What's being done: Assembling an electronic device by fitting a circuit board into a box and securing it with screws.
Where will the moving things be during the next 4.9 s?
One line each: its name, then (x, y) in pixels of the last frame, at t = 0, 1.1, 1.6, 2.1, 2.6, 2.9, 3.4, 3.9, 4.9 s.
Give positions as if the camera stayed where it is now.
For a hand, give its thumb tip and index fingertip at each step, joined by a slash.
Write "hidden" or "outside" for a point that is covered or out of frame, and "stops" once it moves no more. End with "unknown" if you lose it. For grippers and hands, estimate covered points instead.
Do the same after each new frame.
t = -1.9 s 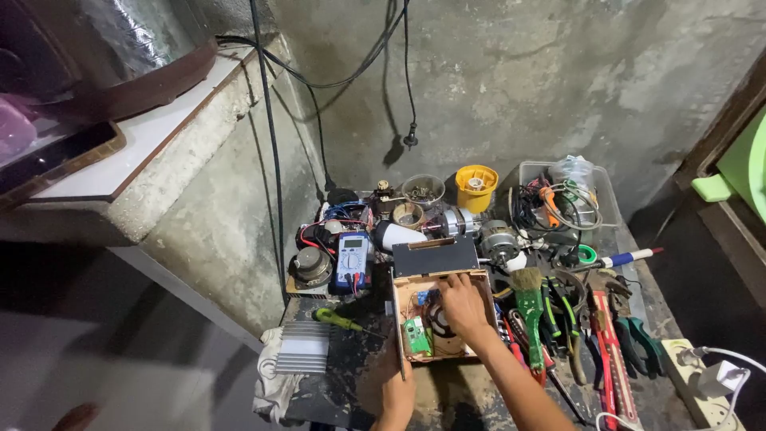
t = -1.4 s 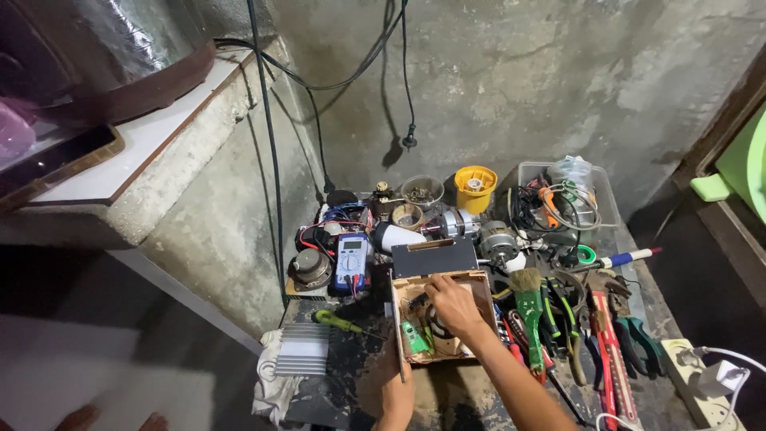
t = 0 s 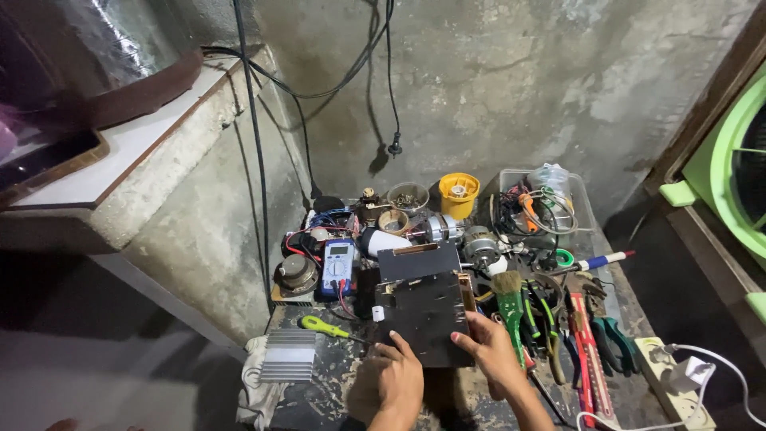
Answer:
black cover panel with white sticker: (424, 323) (398, 330) (433, 320) stops
left hand: (398, 361)/(391, 334) (382, 345)/(386, 336) (389, 347)/(383, 331) (392, 352)/(385, 334) (389, 358)/(385, 338) (394, 353)/(388, 333) (399, 357)/(389, 335) (402, 362)/(386, 335) (392, 339)/(377, 329)
right hand: (452, 332)/(446, 317) (414, 361)/(421, 328) (479, 334)/(489, 313) (479, 342)/(488, 322) (478, 336)/(484, 315) (479, 334)/(488, 315) (476, 333)/(485, 313) (471, 334)/(483, 312) (460, 331)/(472, 299)

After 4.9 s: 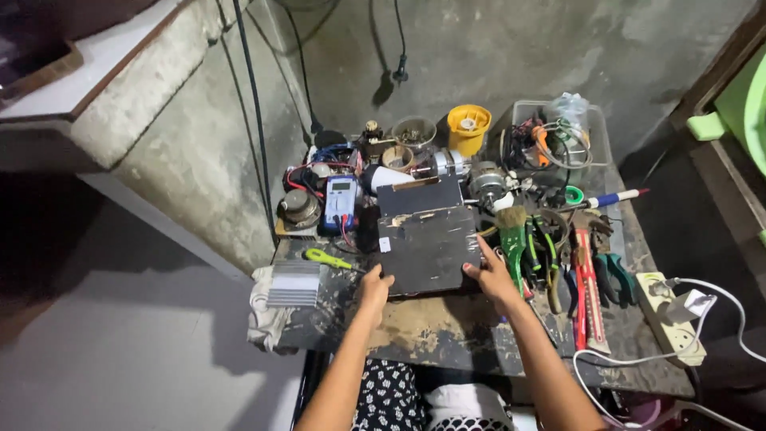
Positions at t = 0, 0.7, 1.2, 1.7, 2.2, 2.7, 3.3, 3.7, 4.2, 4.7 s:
black wooden speaker box: (427, 237) (417, 251) stops
black cover panel with white sticker: (431, 253) (422, 267) (419, 268) (404, 241) (395, 236) (407, 244) (422, 270) stops
left hand: (393, 272)/(379, 263) (385, 277)/(373, 267) (395, 314)/(367, 266) (398, 296)/(373, 266) (393, 289)/(373, 263) (400, 300)/(376, 267) (408, 313)/(382, 278) stops
right hand: (461, 265)/(474, 234) (455, 285)/(466, 253) (459, 266)/(471, 246) (453, 287)/(451, 272) (419, 291)/(415, 288) (437, 269)/(432, 262) (473, 288)/(475, 272) (469, 282)/(470, 264) stops

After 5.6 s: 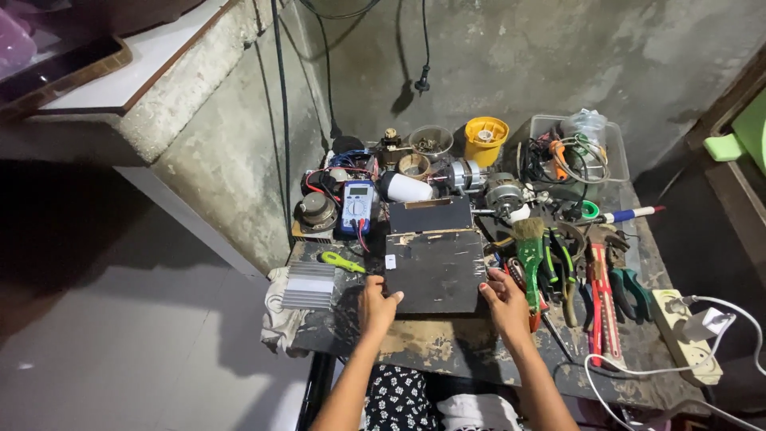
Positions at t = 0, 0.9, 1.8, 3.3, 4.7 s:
black wooden speaker box: (434, 256) (423, 197) (399, 278) (455, 288) (455, 288)
black cover panel with white sticker: (436, 273) (426, 213) (401, 293) (456, 301) (456, 301)
red and blue screwdriver: (494, 301) (494, 301) (517, 273) (494, 313) (521, 328)
left hand: (401, 295)/(382, 281) (388, 220)/(380, 222) (367, 297)/(336, 299) (362, 292)/(362, 278) (428, 312)/(427, 307)
right hand: (480, 285)/(488, 271) (488, 216)/(489, 199) (512, 269)/(509, 258) (486, 328)/(503, 307) (519, 340)/(515, 327)

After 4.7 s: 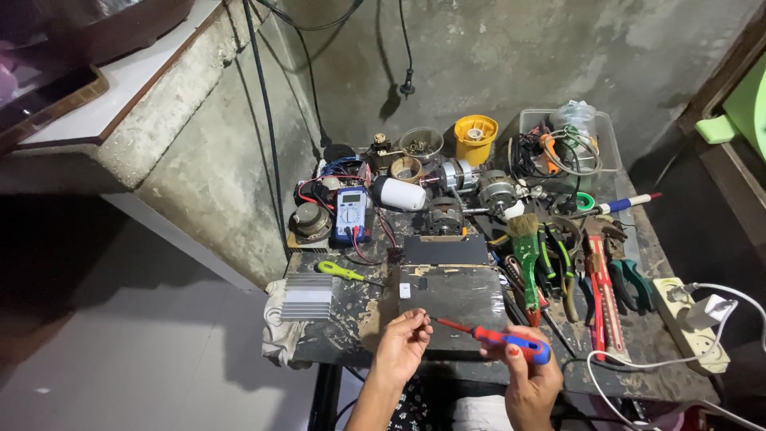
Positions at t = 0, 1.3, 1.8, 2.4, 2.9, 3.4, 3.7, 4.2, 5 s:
red and blue screwdriver: (500, 339) (498, 327) (491, 329) (528, 316) (544, 306) (541, 278) (532, 273) (521, 264) (484, 233)
small screw: (429, 317) (435, 313) (432, 324) (464, 300) (484, 289) (484, 264) (479, 262) hidden hidden
left hand: (424, 319)/(422, 313) (424, 319)/(429, 308) (406, 313)/(392, 312) (415, 315)/(407, 306) (405, 310)/(388, 312) (413, 303)/(392, 315) (414, 302)/(393, 317) (415, 303)/(393, 317) (416, 304)/(402, 306)
right hand: (513, 344)/(510, 330) (520, 327)/(508, 322) (510, 326)/(503, 323) (551, 317)/(541, 312) (563, 306)/(558, 308) (555, 278)/(553, 276) (545, 275)/(544, 269) (515, 265)/(520, 259) (485, 229)/(486, 212)

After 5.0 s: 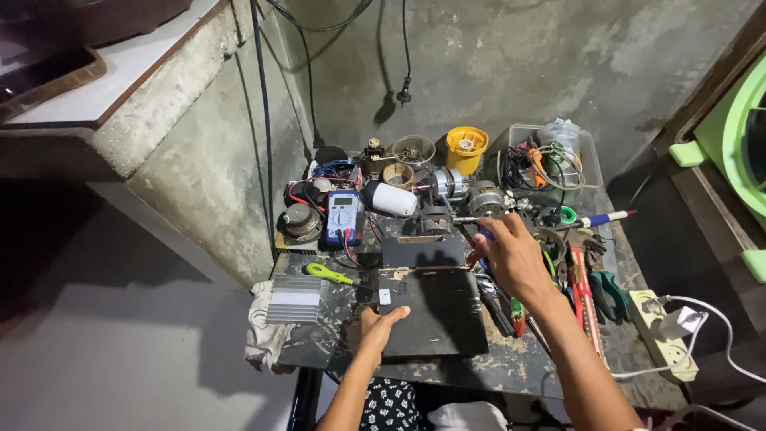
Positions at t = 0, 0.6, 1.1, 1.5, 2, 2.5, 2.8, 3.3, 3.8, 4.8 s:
left hand: (407, 309)/(391, 312) (415, 325)/(403, 299) (572, 414)/(594, 393) (461, 327)/(441, 280) stops
right hand: (480, 238)/(481, 221) (494, 242)/(491, 217) (504, 240)/(499, 223) (506, 245)/(494, 227) (482, 233)/(490, 224) (487, 225)/(502, 229) (481, 228)/(487, 226) (491, 225)/(505, 229) (491, 237)/(486, 223) (496, 236)/(504, 229)

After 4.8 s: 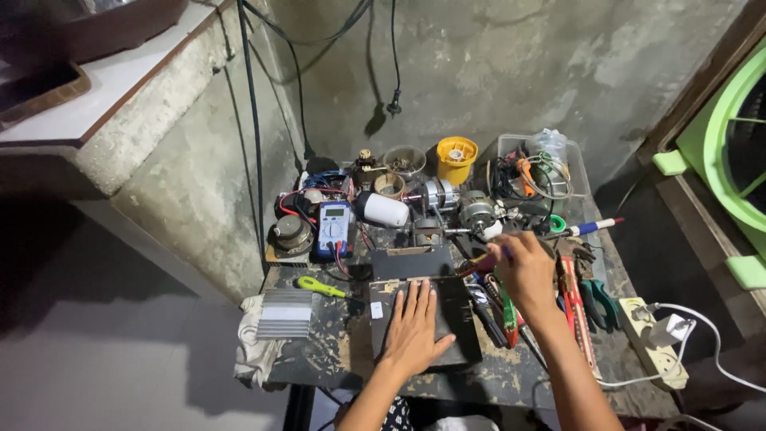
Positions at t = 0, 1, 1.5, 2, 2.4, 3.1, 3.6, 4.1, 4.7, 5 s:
left hand: (456, 336)/(435, 289) (441, 320)/(429, 272) (451, 321)/(435, 276) (457, 324)/(435, 272) (450, 323)/(436, 273) (455, 325)/(435, 274) (456, 324)/(435, 277) (448, 321)/(437, 273) stops
right hand: (489, 246)/(497, 239) (482, 255)/(483, 236) (478, 242)/(483, 238) (488, 248)/(492, 236) (492, 243)/(500, 238) (496, 257)/(491, 233) (480, 254)/(488, 245) (497, 254)/(499, 240) (500, 243)/(499, 229) (490, 243)/(512, 248)

